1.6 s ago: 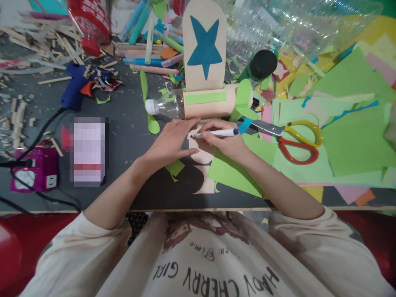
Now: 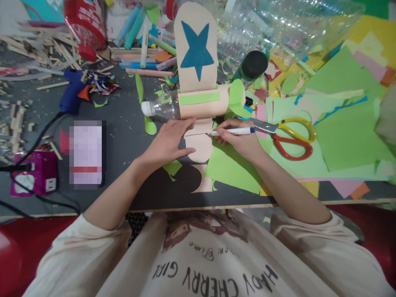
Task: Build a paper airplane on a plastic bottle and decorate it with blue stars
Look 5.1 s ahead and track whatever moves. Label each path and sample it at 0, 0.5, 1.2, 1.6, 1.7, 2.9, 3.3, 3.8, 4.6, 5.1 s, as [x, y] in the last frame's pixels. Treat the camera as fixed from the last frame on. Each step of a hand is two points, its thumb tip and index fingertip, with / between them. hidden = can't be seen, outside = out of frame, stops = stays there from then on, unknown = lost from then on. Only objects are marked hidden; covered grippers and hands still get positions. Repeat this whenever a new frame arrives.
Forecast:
white marker pen with blue end: [231, 132] [236, 132] [239, 139] [237, 139] [236, 139] [220, 161] [217, 164] [225, 156] [222, 132] [220, 134]
left hand: [195, 150]/[196, 121] [194, 149]/[195, 121] [194, 150]/[195, 121] [195, 149]/[196, 120] [194, 149]/[196, 121] [193, 143]/[195, 125] stops
right hand: [213, 132]/[216, 135] [217, 129]/[219, 134] [216, 135]/[220, 136] [216, 137]/[220, 139] [217, 138]/[219, 140] [202, 158]/[205, 164] [200, 163]/[202, 168] [204, 153]/[205, 156] [208, 132]/[205, 129] [206, 135]/[202, 133]

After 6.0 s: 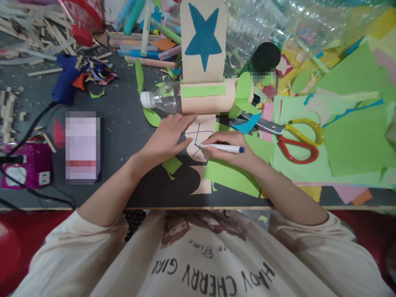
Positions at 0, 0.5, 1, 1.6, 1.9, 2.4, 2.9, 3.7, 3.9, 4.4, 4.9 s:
white marker pen with blue end: [221, 147] [219, 156] [228, 130] [227, 131] [230, 134] [236, 140] [236, 144] [219, 137] [216, 140] [212, 140] [221, 142]
right hand: [205, 150]/[201, 151] [202, 161]/[200, 162] [212, 129]/[209, 126] [212, 132]/[207, 130] [213, 133]/[212, 137] [219, 143]/[220, 149] [220, 149]/[221, 154] [204, 139]/[203, 138] [201, 142]/[196, 139] [198, 143]/[193, 139] [206, 146]/[204, 147]

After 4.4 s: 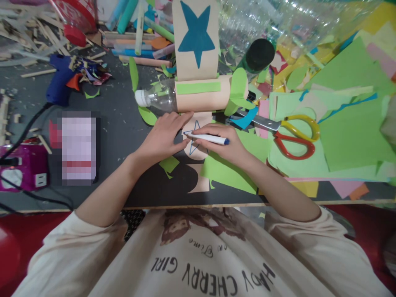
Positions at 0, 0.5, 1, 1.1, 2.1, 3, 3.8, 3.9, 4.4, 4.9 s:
white marker pen with blue end: [208, 138] [217, 140] [229, 142] [229, 142] [225, 124] [223, 126] [224, 126] [224, 126] [223, 131] [224, 132]
right hand: [194, 141]/[189, 138] [203, 144]/[201, 146] [217, 149]/[212, 150] [219, 150]/[213, 151] [211, 124]/[208, 123] [210, 126]/[206, 125] [211, 127]/[206, 126] [211, 126]/[206, 125] [209, 132]/[205, 132] [209, 132]/[205, 133]

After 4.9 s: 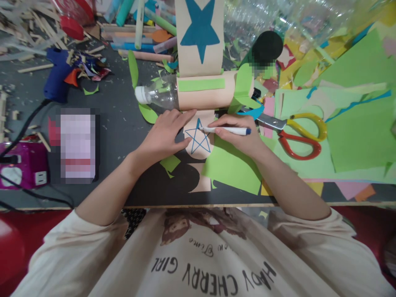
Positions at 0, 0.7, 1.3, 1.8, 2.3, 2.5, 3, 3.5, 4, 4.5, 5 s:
white marker pen with blue end: [226, 130] [228, 126] [229, 128] [230, 128] [227, 129] [228, 128] [228, 132] [225, 136] stops
right hand: [211, 130]/[207, 131] [214, 126]/[210, 126] [213, 126]/[210, 129] [214, 125]/[211, 129] [212, 128]/[209, 130] [213, 127]/[209, 130] [211, 131]/[208, 130] [208, 135]/[208, 137] [207, 137]/[207, 139] [208, 138]/[208, 141] [209, 133]/[209, 136]

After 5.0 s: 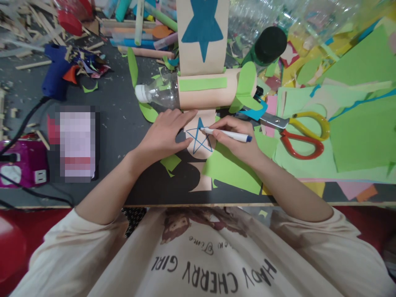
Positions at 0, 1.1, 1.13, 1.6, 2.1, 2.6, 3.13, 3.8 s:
right hand: [210, 132]/[210, 135] [207, 140]/[208, 145] [207, 140]/[209, 145] [210, 132]/[209, 136] [208, 141]/[208, 147] [210, 136]/[209, 140] [212, 130]/[211, 134] [208, 140]/[210, 146]

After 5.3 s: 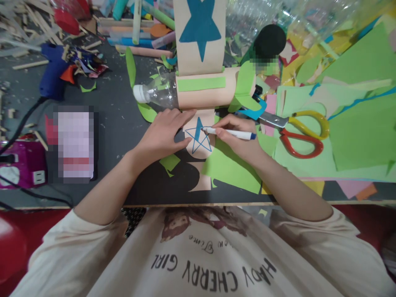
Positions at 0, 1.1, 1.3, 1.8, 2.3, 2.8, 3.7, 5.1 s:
right hand: [211, 128]/[212, 135] [214, 128]/[215, 135] [213, 128]/[213, 134] [210, 136]/[212, 143] [210, 132]/[211, 138] [213, 127]/[214, 134] [211, 139]/[214, 145] [215, 127]/[217, 135]

